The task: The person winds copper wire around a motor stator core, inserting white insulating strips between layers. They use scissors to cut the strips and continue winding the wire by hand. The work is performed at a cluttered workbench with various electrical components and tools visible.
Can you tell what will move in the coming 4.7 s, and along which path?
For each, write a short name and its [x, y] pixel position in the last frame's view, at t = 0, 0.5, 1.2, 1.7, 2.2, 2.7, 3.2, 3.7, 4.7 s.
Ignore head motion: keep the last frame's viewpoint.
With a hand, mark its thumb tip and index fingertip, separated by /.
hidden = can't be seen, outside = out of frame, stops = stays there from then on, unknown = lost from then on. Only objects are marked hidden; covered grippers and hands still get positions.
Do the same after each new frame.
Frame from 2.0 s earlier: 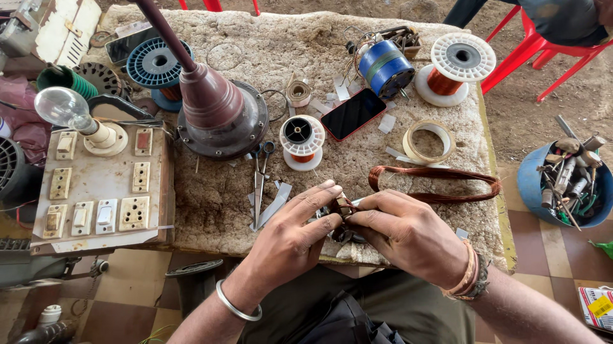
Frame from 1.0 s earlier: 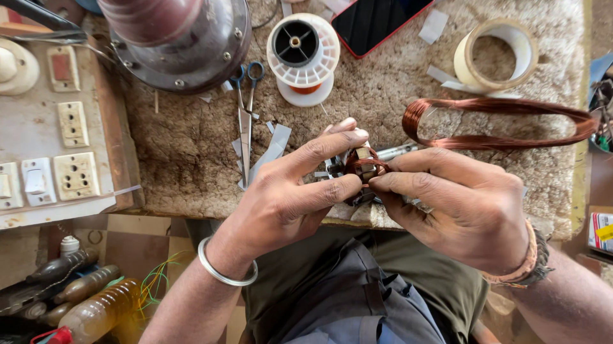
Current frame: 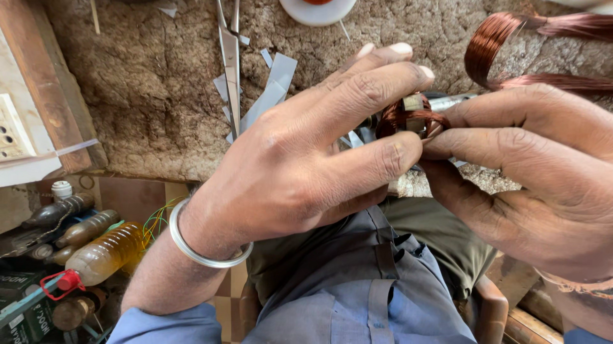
motor stator with copper coils: [410, 122] [412, 123] [413, 124] [420, 119] [423, 121] [426, 125] [421, 123] [421, 126] [426, 120]
left hand: [390, 177]/[405, 142] [390, 171]/[406, 142] [368, 171]/[387, 141] [385, 166]/[401, 124] [402, 164]/[411, 126] [401, 169]/[414, 131] [389, 182]/[403, 145] [397, 193]/[413, 146] [415, 191]/[413, 131]
right hand: [424, 166]/[434, 131] [417, 169]/[421, 133] [432, 158]/[424, 136] [434, 157]/[435, 129] [432, 155]/[439, 131] [432, 159]/[441, 137] [437, 156]/[441, 137] [439, 158]/[428, 135] [521, 138]/[547, 124]

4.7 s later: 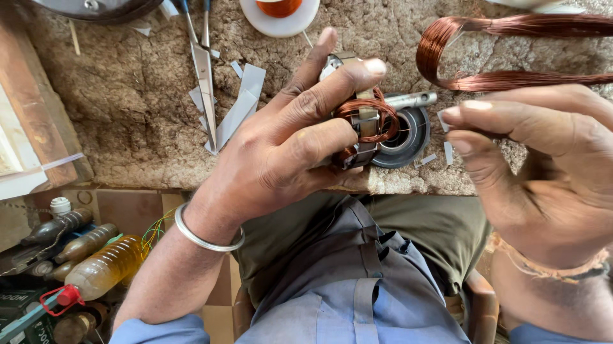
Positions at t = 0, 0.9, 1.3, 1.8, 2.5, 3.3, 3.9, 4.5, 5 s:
motor stator with copper coils: [364, 119] [383, 149] [378, 148] [342, 150] [326, 132] [332, 131] [336, 132] [341, 125] [340, 119]
small square white insulating piece: hidden [578, 150] [578, 150] [544, 162] hidden hidden [460, 115] stops
left hand: [366, 185]/[348, 130] [390, 201]/[373, 134] [390, 210]/[370, 140] [343, 208]/[328, 154] [323, 155]/[317, 126] [327, 154]/[318, 128] [321, 153]/[330, 144] [317, 138]/[322, 134] [324, 136]/[317, 122]
right hand: [447, 131]/[463, 117] [416, 173]/[475, 155] [587, 156]/outside [540, 167]/[556, 164] [363, 178]/[349, 145] [359, 151]/[361, 128] [357, 166]/[357, 143] [373, 157]/[364, 145] [372, 170]/[356, 143]

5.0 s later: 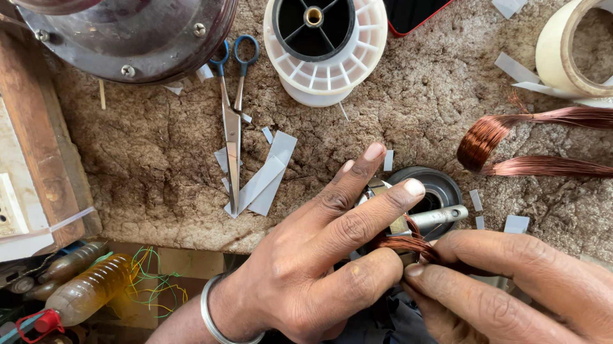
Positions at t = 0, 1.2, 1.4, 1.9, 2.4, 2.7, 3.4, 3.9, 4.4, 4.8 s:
motor stator with copper coils: [398, 239] [391, 239] [392, 240] [394, 240] [393, 235] [398, 232] [400, 232] [401, 230] stops
left hand: [387, 269]/[380, 254] [401, 288]/[393, 260] [386, 294]/[387, 266] [383, 288]/[387, 261] [393, 284]/[387, 261] [405, 275]/[396, 256] [414, 281]/[393, 255] [396, 273]/[395, 255] [393, 259]/[402, 253] [419, 264]/[395, 243]
right hand: [426, 292]/[413, 265] [404, 277]/[414, 250] [405, 273]/[413, 253] [411, 292]/[415, 251] [416, 291]/[419, 249] [416, 293]/[421, 254] [413, 282]/[424, 246] [411, 279]/[422, 242] [409, 274]/[425, 238] [432, 288]/[427, 253]

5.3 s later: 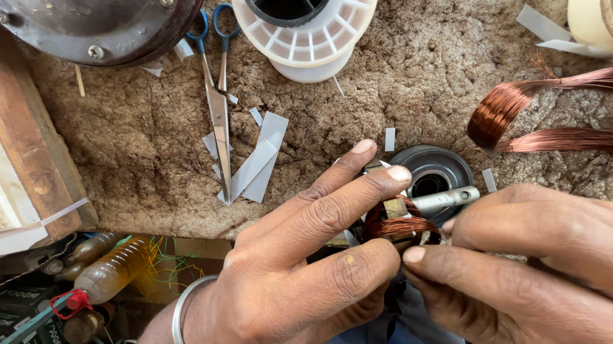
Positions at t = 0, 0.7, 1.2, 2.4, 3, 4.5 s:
motor stator with copper coils: [397, 224] [393, 216] [391, 219] [388, 217] [389, 215] [391, 201]
left hand: [407, 286]/[388, 256] [377, 260]/[352, 187] [390, 250]/[366, 185] [393, 247]/[373, 183] [396, 255]/[368, 184] [381, 325]/[324, 263]
right hand: [398, 286]/[418, 251] [395, 275]/[413, 247] [416, 289]/[429, 252] [436, 290]/[435, 251] [463, 292]/[434, 247] [428, 297]/[445, 310]

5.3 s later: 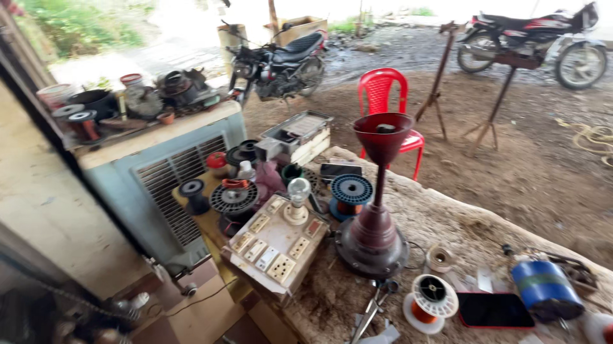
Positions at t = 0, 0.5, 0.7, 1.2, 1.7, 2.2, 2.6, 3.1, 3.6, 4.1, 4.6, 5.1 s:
blue-handled scissors: [372, 308] [372, 308] [372, 308] [372, 308] [366, 305] [322, 306] outside outside outside outside outside outside
long white insulating strip: [381, 337] [381, 337] [381, 337] [381, 337] [381, 337] [381, 337] [381, 337] [381, 337] [370, 341] [367, 335] outside outside

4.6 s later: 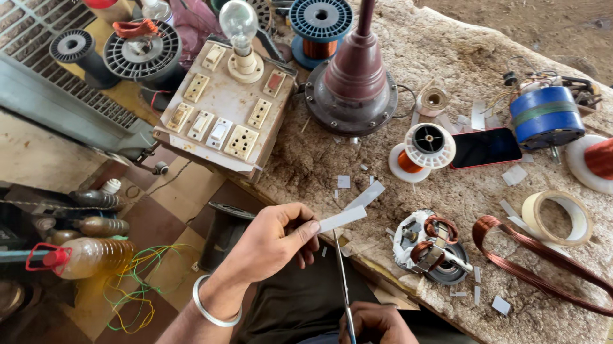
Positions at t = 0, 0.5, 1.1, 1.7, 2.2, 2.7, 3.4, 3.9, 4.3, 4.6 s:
blue-handled scissors: [344, 287] [332, 285] [330, 279] [332, 277] [332, 274] [338, 262] [307, 256] [314, 258] stops
long white insulating strip: [342, 219] [342, 231] [339, 226] [339, 225] [337, 221] [334, 207] stops
small white insulation snippet: hidden hidden hidden hidden hidden hidden [279, 206] [298, 209] stops
left hand: [316, 226]/[319, 233] [310, 231]/[312, 238] [309, 225]/[311, 231] [312, 221]/[313, 229] [312, 220]/[312, 227] [303, 215]/[302, 224] [271, 205]/[275, 203] [288, 208]/[293, 206] stops
right hand: [347, 340]/[357, 343] [332, 333]/[343, 331] [327, 324]/[340, 325] [328, 322]/[340, 324] [330, 316]/[344, 319] [325, 314]/[335, 318] [292, 297]/[309, 300] [298, 301]/[321, 300] [304, 300]/[323, 295] [304, 300]/[324, 294]

